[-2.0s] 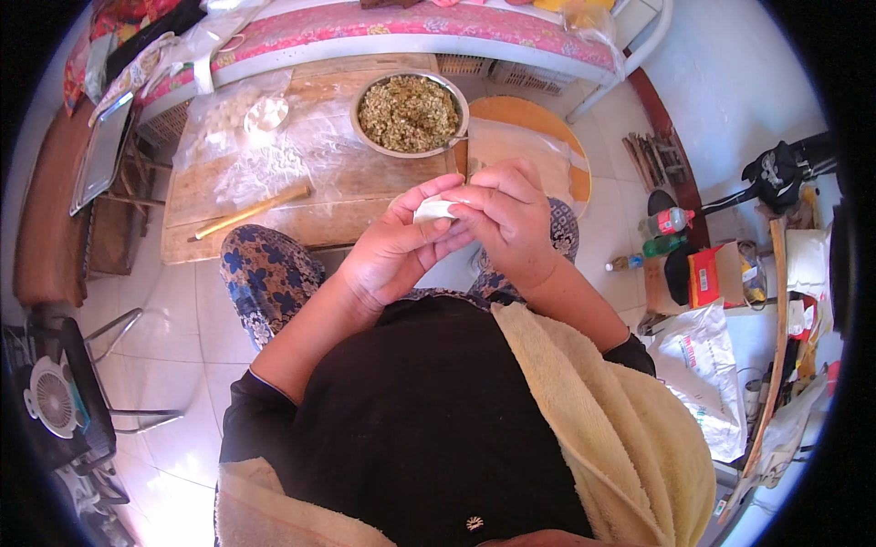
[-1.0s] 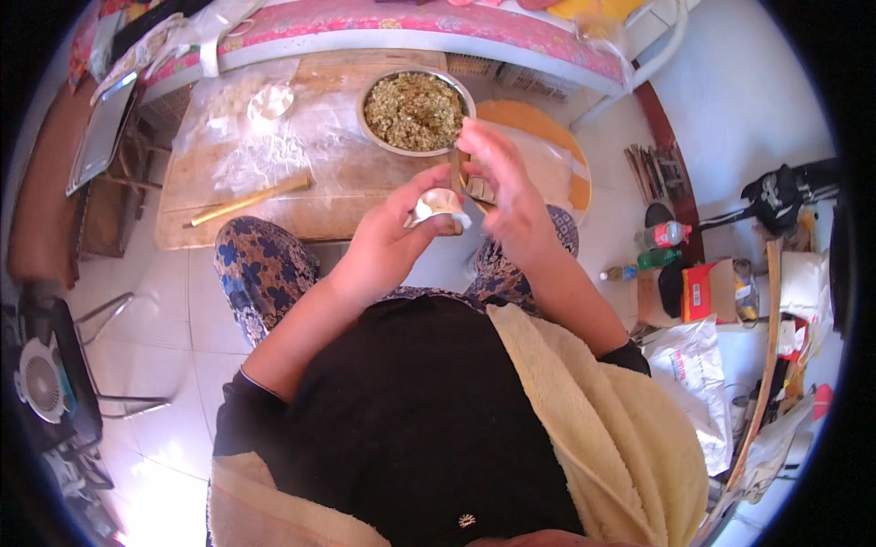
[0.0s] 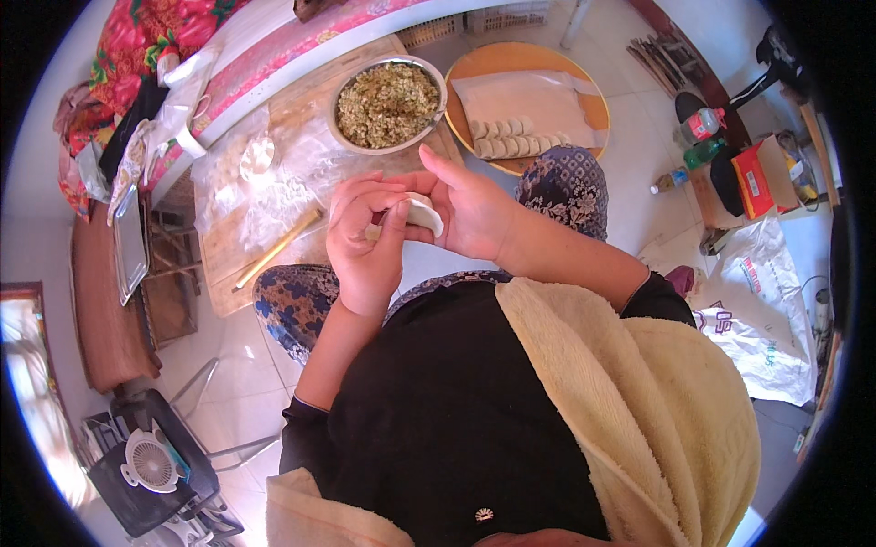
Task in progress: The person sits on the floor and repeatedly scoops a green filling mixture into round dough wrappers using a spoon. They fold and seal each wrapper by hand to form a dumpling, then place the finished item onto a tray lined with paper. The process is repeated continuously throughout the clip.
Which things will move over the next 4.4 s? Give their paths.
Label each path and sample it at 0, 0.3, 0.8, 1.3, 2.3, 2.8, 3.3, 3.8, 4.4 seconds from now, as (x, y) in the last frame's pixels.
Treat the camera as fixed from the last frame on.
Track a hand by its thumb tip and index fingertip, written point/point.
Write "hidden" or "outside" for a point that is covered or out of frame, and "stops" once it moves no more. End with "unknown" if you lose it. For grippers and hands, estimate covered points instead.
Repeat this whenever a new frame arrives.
white crescent dumpling: (422, 215) (422, 204) (398, 224) (402, 185) (427, 179) (449, 154) (606, 106) (573, 131) (571, 137)
left hand: (408, 204)/(402, 200) (412, 206)/(397, 164) (393, 205)/(394, 179) (422, 192)/(408, 220) (439, 211)/(414, 226) (450, 192)/(427, 199) (391, 194)/(390, 213) (416, 207)/(410, 215) (385, 217)/(377, 222)
right hand: (430, 148)/(387, 184) (435, 141)/(385, 177) (421, 147)/(378, 194) (426, 148)/(386, 168) (442, 142)/(402, 161) (445, 139)/(415, 153) (595, 112)/(594, 109) (570, 140)/(567, 139) (575, 126)/(580, 129)

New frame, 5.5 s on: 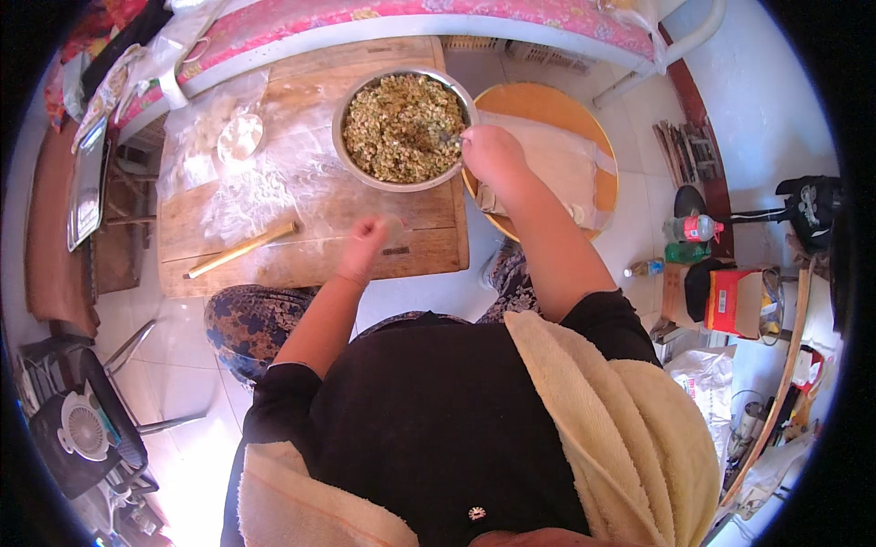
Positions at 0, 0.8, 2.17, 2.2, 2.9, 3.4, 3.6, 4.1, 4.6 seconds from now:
round dough wrapper / dumpling: (387, 228) (340, 169) (397, 134) (395, 134) (352, 153) (350, 158) (357, 154) (394, 135) (388, 131)
flat metal filling spoon: (450, 141) (424, 144) (422, 137) (419, 140) (426, 136) (420, 142) (428, 136) (416, 146) (420, 132)
left hand: (391, 228)/(392, 224) (323, 156)/(336, 141) (365, 127)/(391, 115) (364, 129)/(391, 115) (326, 148)/(349, 129) (326, 150)/(345, 132) (332, 146)/(351, 129) (369, 124)/(392, 112) (364, 119)/(383, 105)
right hand: (467, 146)/(468, 149) (437, 142)/(432, 148) (444, 151)/(430, 138) (441, 157)/(427, 144) (445, 138)/(436, 137) (441, 146)/(430, 141) (451, 142)/(439, 135) (443, 172)/(427, 151) (457, 159)/(438, 140)

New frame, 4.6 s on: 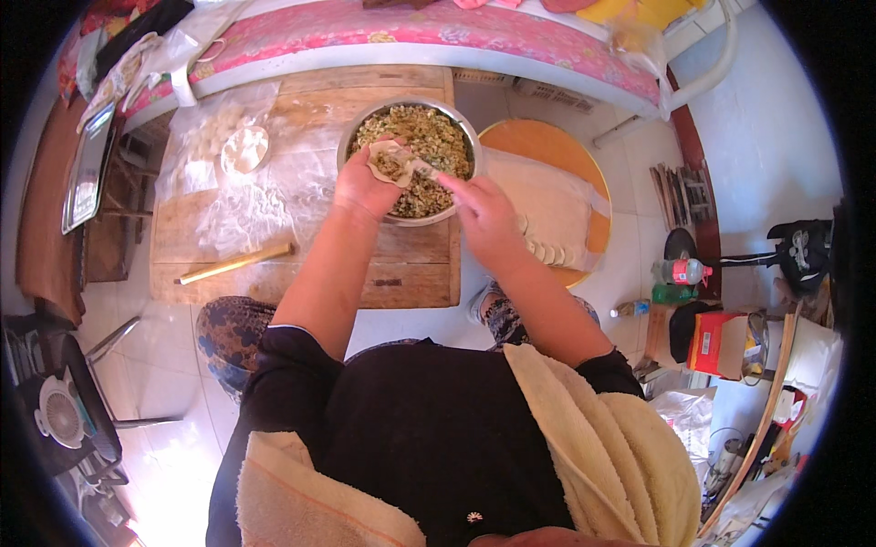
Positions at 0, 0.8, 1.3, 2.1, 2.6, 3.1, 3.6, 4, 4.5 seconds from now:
round dough wrapper / dumpling: (391, 163) (378, 162) (351, 269) (339, 370) (364, 357) (364, 320) (373, 319) (360, 324) (374, 322)
flat metal filling spoon: (424, 170) (444, 199) hidden hidden hidden hidden hidden hidden hidden
left hand: (369, 148)/(389, 135) (354, 149)/(378, 135) (312, 228)/(364, 227) (361, 386)/(319, 300) (376, 367)/(344, 278) (376, 336)/(385, 292) (375, 327)/(370, 294) (365, 319)/(377, 299) (378, 321)/(391, 294)
right hand: (458, 200)/(441, 180) (450, 209)/(450, 192) (382, 301)/(385, 299) (347, 375)/(332, 346) (364, 358)/(355, 339) (370, 327)/(355, 313) (371, 319)/(372, 309) (355, 326)/(349, 313) (351, 315)/(337, 306)

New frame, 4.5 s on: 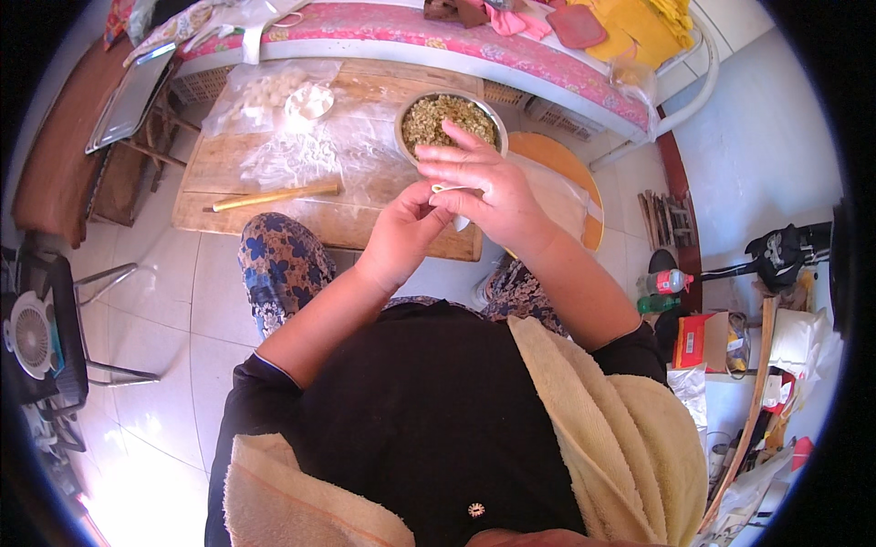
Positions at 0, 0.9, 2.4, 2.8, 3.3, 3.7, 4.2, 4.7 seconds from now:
round dough wrapper / dumpling: (453, 200) (431, 180) (444, 207) (444, 210) (462, 219) (468, 226) (470, 228) (475, 228)
left hand: (454, 202)/(462, 189) (429, 187)/(430, 170) (447, 212)/(460, 185) (453, 216)/(460, 186) (473, 226)/(479, 197) (483, 236)/(494, 203) (491, 243)/(499, 198) (494, 241)/(501, 193)
right hand: (443, 182)/(433, 174) (441, 205)/(442, 171) (453, 198)/(445, 174) (469, 205)/(472, 180) (485, 218)/(492, 208) (487, 226)/(490, 213) (490, 237)/(489, 227) (482, 242)/(486, 232)

